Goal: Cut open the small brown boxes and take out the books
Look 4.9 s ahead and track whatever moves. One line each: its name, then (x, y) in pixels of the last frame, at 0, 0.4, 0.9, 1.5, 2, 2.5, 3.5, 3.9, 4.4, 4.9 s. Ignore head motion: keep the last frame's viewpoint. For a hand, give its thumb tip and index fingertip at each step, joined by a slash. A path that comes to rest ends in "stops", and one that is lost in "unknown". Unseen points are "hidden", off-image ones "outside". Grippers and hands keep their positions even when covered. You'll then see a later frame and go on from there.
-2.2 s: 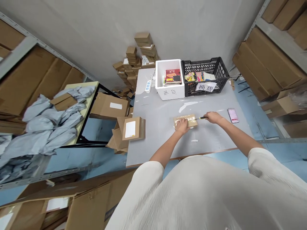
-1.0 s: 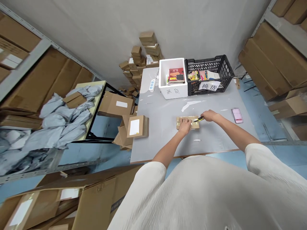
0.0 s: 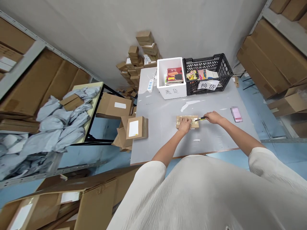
black and yellow utility knife: (202, 118) (200, 118) (204, 119) (208, 125) (205, 124) (205, 124) (206, 122) stops
left hand: (189, 128)/(191, 122) (190, 128)/(191, 122) (189, 128)/(191, 122) (190, 128)/(191, 122) (192, 129)/(191, 122) (194, 128)/(195, 122) (191, 121)/(193, 116) (190, 121)/(192, 116) stops
right hand: (206, 117)/(204, 118) (204, 118)/(203, 119) (207, 119)/(206, 120) (207, 126)/(208, 128) (206, 126)/(207, 128) (206, 126)/(207, 128) (208, 122)/(206, 124) (207, 126)/(204, 122) stops

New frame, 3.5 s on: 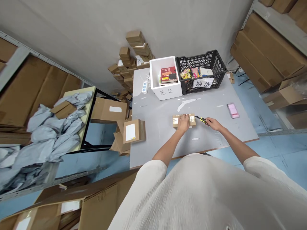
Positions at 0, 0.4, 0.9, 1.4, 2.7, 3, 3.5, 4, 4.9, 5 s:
black and yellow utility knife: (203, 120) (202, 122) (200, 121) (201, 121) (204, 119) (204, 115) (190, 117) (190, 121) (193, 120) (194, 121)
left hand: (189, 121)/(189, 115) (187, 120)/(189, 115) (186, 120)/(189, 114) (185, 121)/(189, 114) (186, 122)/(189, 116) (188, 122)/(189, 116) (186, 128)/(184, 124) (183, 124)/(184, 121) (182, 129)/(186, 122) (181, 130)/(186, 123)
right hand: (205, 121)/(204, 122) (204, 124)/(201, 121) (202, 123)/(199, 120) (203, 123)/(201, 119) (206, 120)/(203, 116) (207, 118)/(204, 114) (192, 120)/(191, 117) (190, 123)/(190, 121) (190, 121)/(192, 122) (192, 121)/(193, 122)

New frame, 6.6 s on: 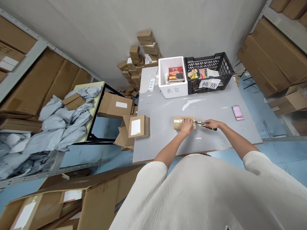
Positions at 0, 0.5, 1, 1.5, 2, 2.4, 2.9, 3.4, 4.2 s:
black and yellow utility knife: (205, 125) (206, 127) (204, 124) (201, 123) (204, 121) (207, 118) (211, 121) stops
left hand: (193, 128)/(193, 123) (192, 128)/(193, 123) (189, 123)/(190, 116) (190, 121)/(191, 115) (190, 122)/(191, 116) (190, 122)/(190, 115) (186, 126)/(187, 119) (184, 127)/(185, 121) (180, 127)/(179, 117)
right hand: (202, 127)/(205, 127) (202, 128)/(206, 128) (204, 125)/(203, 124) (204, 126)/(202, 123) (206, 124)/(205, 120) (209, 122)/(208, 118) (211, 126)/(212, 123) (208, 124)/(209, 122) (197, 123)/(196, 117)

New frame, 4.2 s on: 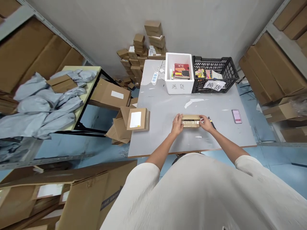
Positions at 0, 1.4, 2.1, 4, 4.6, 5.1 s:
left hand: (183, 124)/(183, 114) (182, 131)/(184, 125) (179, 129)/(178, 119) (185, 130)/(182, 115) stops
right hand: (200, 122)/(198, 116) (195, 119)/(194, 115) (192, 122)/(194, 114) (185, 127)/(186, 127) (186, 126)/(184, 126) (188, 128)/(188, 127)

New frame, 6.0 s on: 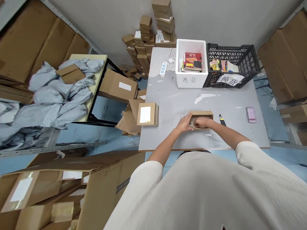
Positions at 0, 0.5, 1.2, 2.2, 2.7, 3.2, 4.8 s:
small brown cardboard box: (201, 119) (200, 120) (201, 120) (200, 118) (198, 117) (196, 116) (180, 105)
small tan book in translucent wrapping: (195, 123) (195, 122) (196, 121) (198, 119) (219, 105) (227, 104) (218, 121)
left hand: (194, 130)/(193, 113) (195, 131)/(193, 114) (194, 130)/(193, 113) (193, 128)/(193, 112) (193, 126)/(190, 111) (192, 126)/(189, 110) (175, 112)/(171, 104)
right hand: (198, 126)/(197, 128) (198, 126)/(195, 126) (199, 124)/(196, 123) (201, 119)/(199, 117) (229, 106)/(228, 100) (227, 105)/(226, 101) (190, 114)/(189, 105)

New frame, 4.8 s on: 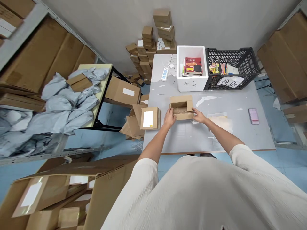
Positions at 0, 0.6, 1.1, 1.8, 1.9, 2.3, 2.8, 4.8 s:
small tan book in translucent wrapping: (220, 123) (220, 123) (219, 123) (218, 123) (217, 123) (217, 123) (218, 120) (207, 121)
left hand: (177, 115)/(173, 107) (194, 119)/(197, 111) (214, 129)/(210, 121) (214, 131)/(212, 128) (214, 131)/(211, 129) (216, 133)/(212, 131) (209, 127)/(208, 126) unknown
right hand: (191, 117)/(190, 108) (212, 117)/(210, 113) (228, 124)/(228, 120) (223, 126)/(220, 120) (222, 125)/(218, 117) (219, 125)/(216, 116) (222, 115)/(219, 114) (209, 128)/(214, 126)

